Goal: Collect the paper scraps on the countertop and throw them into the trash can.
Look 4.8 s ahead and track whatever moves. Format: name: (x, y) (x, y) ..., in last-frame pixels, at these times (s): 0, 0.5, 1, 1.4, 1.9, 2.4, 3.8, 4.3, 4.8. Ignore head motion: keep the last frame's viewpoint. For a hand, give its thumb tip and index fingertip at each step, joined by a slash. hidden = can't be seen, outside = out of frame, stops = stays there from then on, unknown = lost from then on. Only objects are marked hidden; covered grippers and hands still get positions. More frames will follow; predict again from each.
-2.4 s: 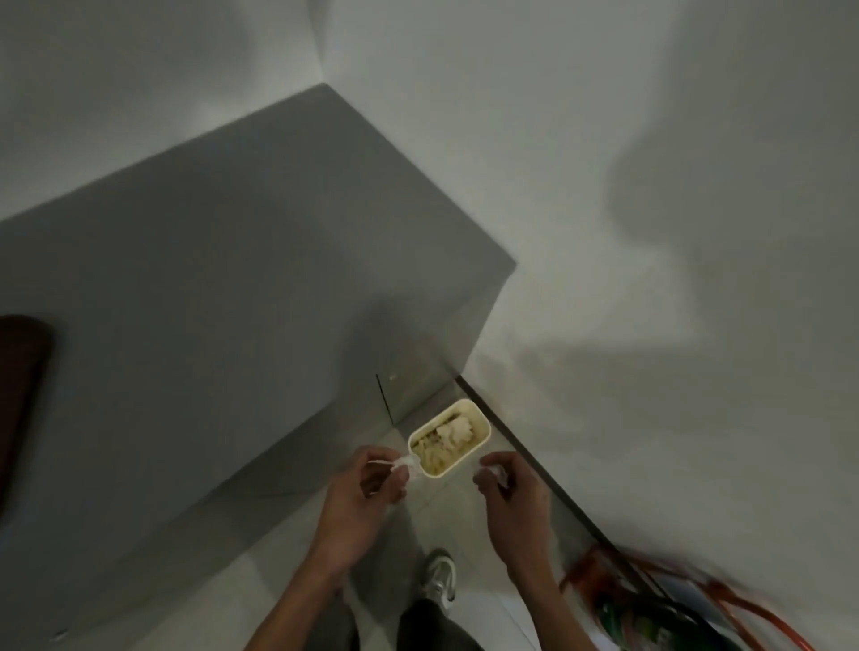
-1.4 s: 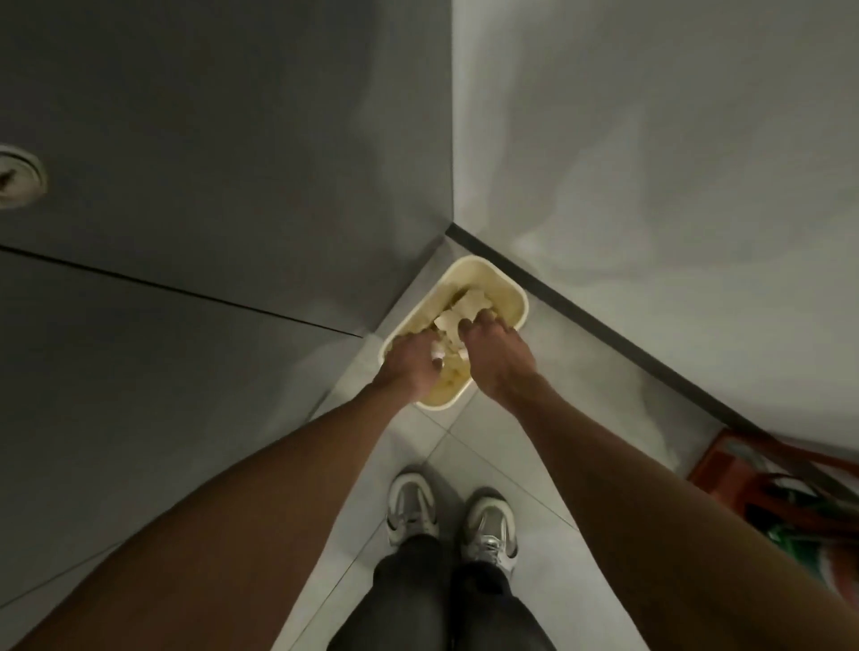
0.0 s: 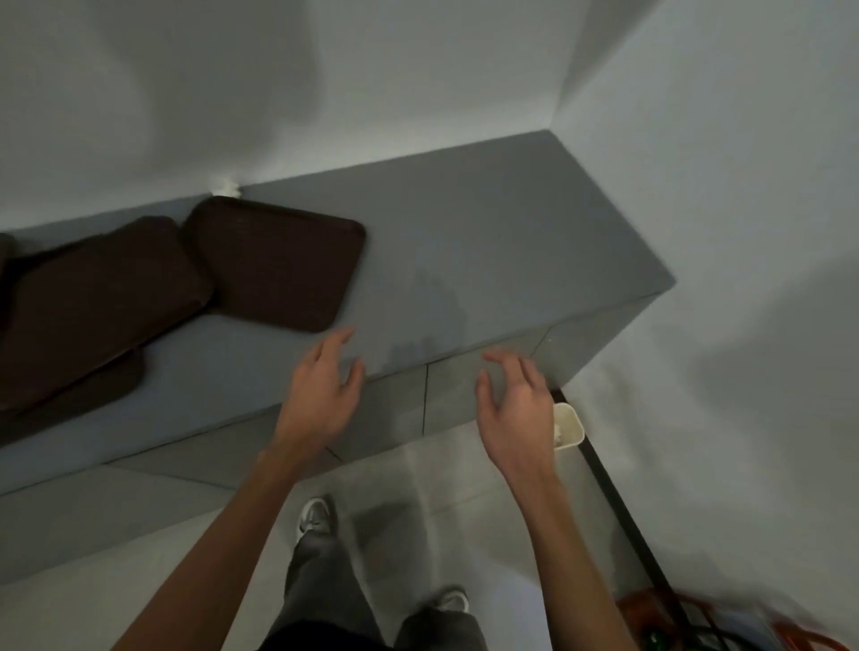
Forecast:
crumpled white paper wad: (225, 189) (225, 189) (225, 189) (222, 190) (275, 208) (445, 311) hidden hidden hidden
left hand: (359, 363)/(351, 336) (176, 280)/(169, 265) (157, 269)/(141, 249) (159, 270)/(141, 249) (164, 259)/(148, 244) (382, 289)/(384, 275) (514, 417)/(515, 420) (525, 419)/(523, 412) (476, 427)/(475, 406)
right hand: (486, 374)/(486, 356) (283, 283)/(283, 272) (196, 201)/(199, 187) (217, 178)/(229, 186) (266, 212)/(254, 194) (460, 303)/(442, 300) (541, 431)/(543, 427) (542, 436)/(548, 427) (536, 435)/(542, 422)

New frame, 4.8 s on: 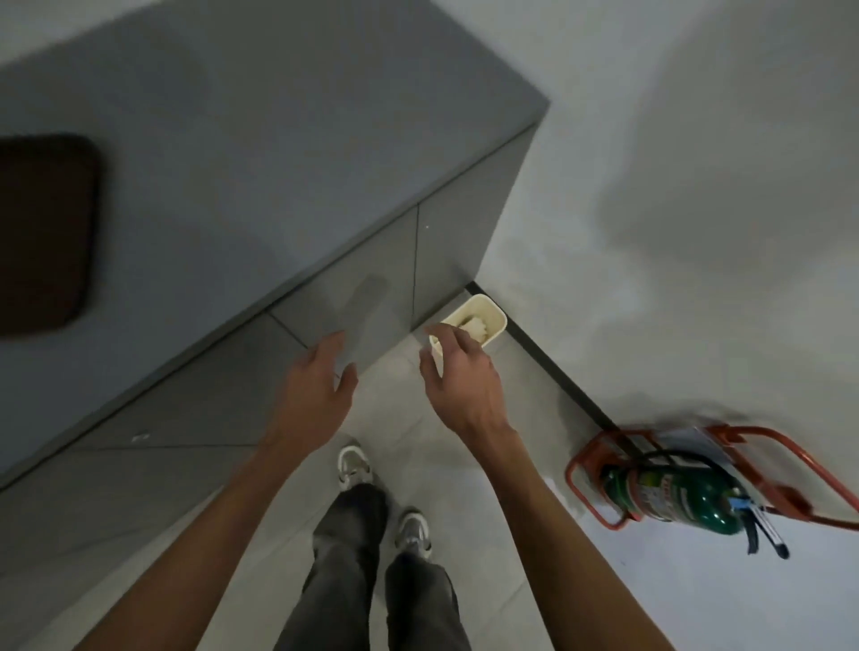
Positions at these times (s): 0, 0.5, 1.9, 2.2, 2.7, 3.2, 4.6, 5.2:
small crumpled white paper scrap: hidden hidden outside outside outside outside (462, 312) (464, 331)
crumpled white paper scrap: outside outside outside outside outside outside (522, 326) (475, 328)
left hand: (349, 369)/(343, 341) outside outside outside outside outside (472, 316)/(472, 307) (465, 334)/(464, 329)
right hand: (425, 352)/(430, 332) outside outside outside outside outside (533, 318)/(531, 313) (485, 321)/(479, 319)

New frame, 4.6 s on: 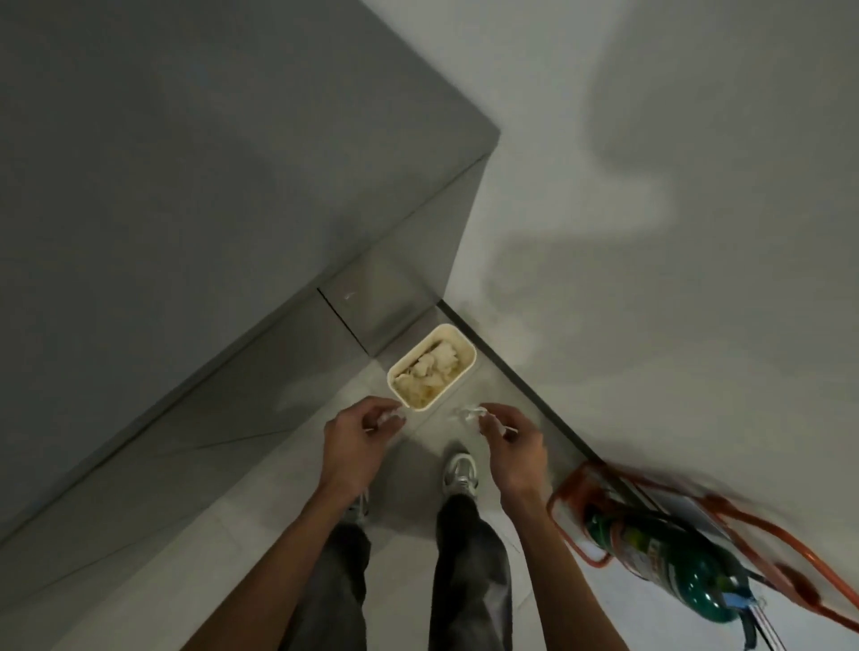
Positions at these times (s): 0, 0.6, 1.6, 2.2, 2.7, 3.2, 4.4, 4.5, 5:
small crumpled white paper scrap: (389, 417) (423, 377) hidden hidden hidden hidden hidden hidden hidden
crumpled white paper scrap: (474, 416) (440, 367) hidden hidden hidden hidden hidden hidden hidden
left hand: (403, 421)/(403, 409) (424, 380)/(424, 374) outside/(152, 635) unknown
right hand: (485, 414)/(483, 406) (448, 362)/(442, 358) (291, 604)/(293, 550) unknown

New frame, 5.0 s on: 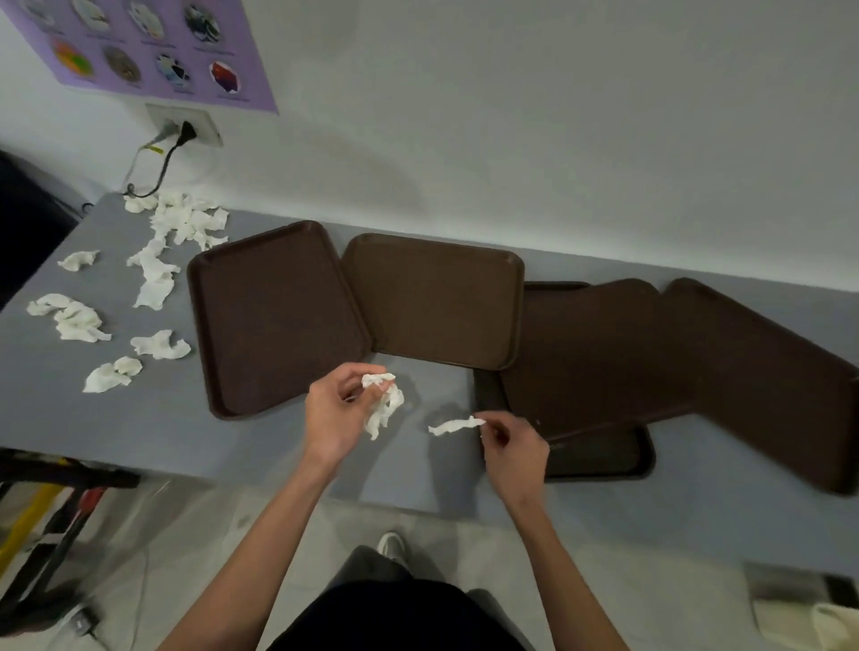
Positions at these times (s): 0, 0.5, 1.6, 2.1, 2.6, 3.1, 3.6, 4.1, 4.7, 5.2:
large crumpled white paper scrap: (381, 401) (664, 497) outside outside outside hidden hidden hidden hidden hidden
twisted white paper strip: (456, 425) (728, 536) outside hidden hidden hidden hidden hidden hidden hidden
left hand: (388, 385)/(385, 374) (696, 496)/(698, 482) outside outside outside outside outside outside outside outside/(235, 634)
right hand: (487, 428)/(478, 418) (807, 575)/(807, 568) outside outside outside outside outside outside outside (354, 498)/(354, 484)

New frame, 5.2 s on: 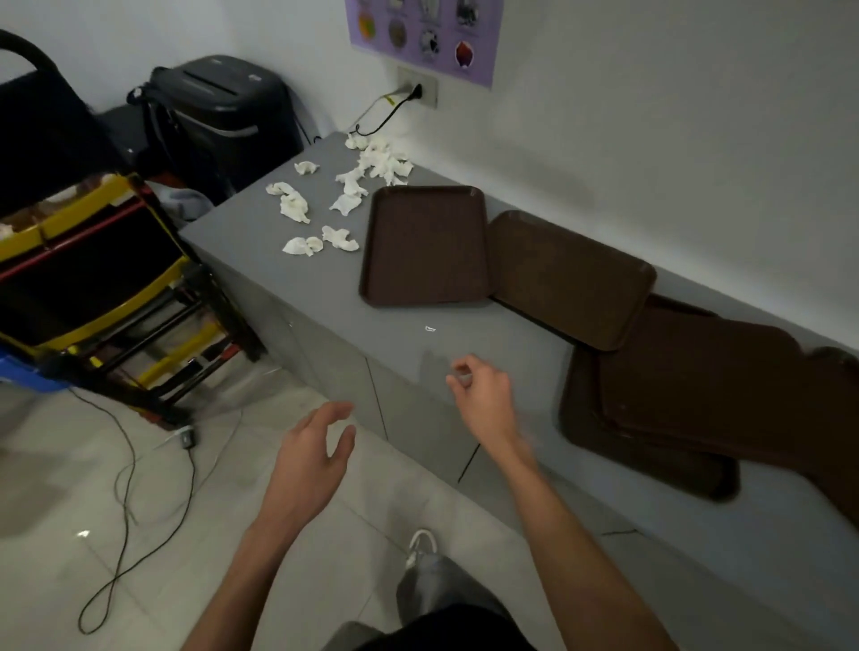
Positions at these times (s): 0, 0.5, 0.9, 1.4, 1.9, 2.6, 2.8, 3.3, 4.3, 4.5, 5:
tiny white paper bit: (429, 328) (424, 326) (399, 328) (349, 235) hidden hidden hidden hidden hidden hidden hidden
crumpled white paper scrap: (302, 246) (302, 246) (302, 246) (313, 244) (307, 267) (336, 296) (407, 352) outside outside outside outside
left hand: (349, 429)/(351, 408) (273, 340)/(278, 331) (244, 299)/(254, 289) (282, 245)/(313, 231) (281, 265)/(295, 258) (322, 301)/(316, 301) (390, 361)/(389, 357) outside outside outside outside
right hand: (450, 379)/(454, 369) (434, 329)/(431, 327) (405, 344)/(397, 335) (353, 243)/(346, 235) (341, 252)/(338, 247) (379, 426)/(382, 422) (441, 526)/(444, 521) outside outside outside outside

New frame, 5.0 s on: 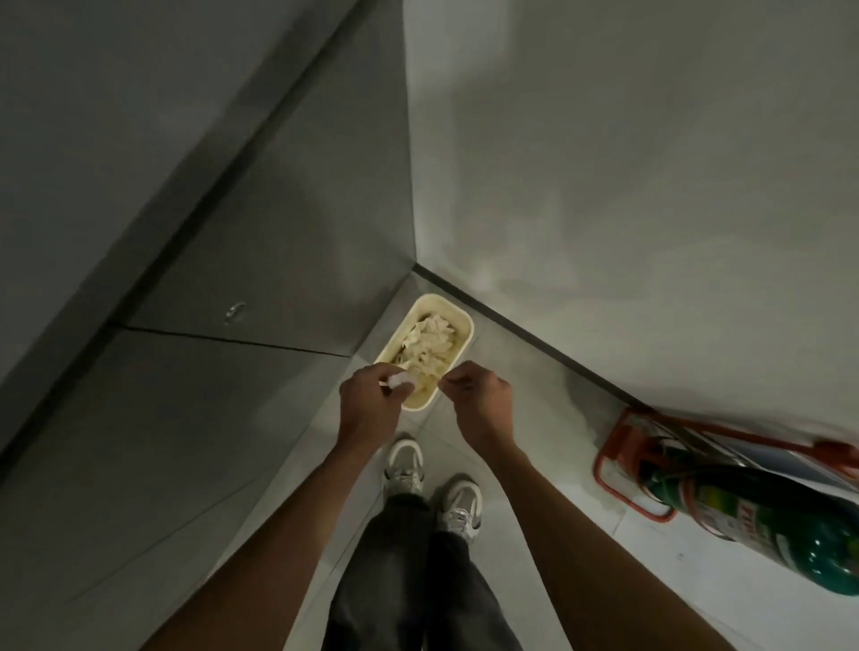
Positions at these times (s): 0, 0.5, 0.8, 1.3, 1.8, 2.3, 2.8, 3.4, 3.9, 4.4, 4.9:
crumpled white paper scrap: (400, 383) (421, 363) hidden hidden hidden hidden hidden hidden hidden hidden hidden
left hand: (413, 391)/(405, 381) (423, 372)/(414, 347) (406, 375)/(396, 338) (285, 577)/(212, 500) unknown
right hand: (443, 383)/(443, 384) (434, 359)/(430, 332) (433, 364)/(440, 329) (346, 531)/(379, 435) unknown

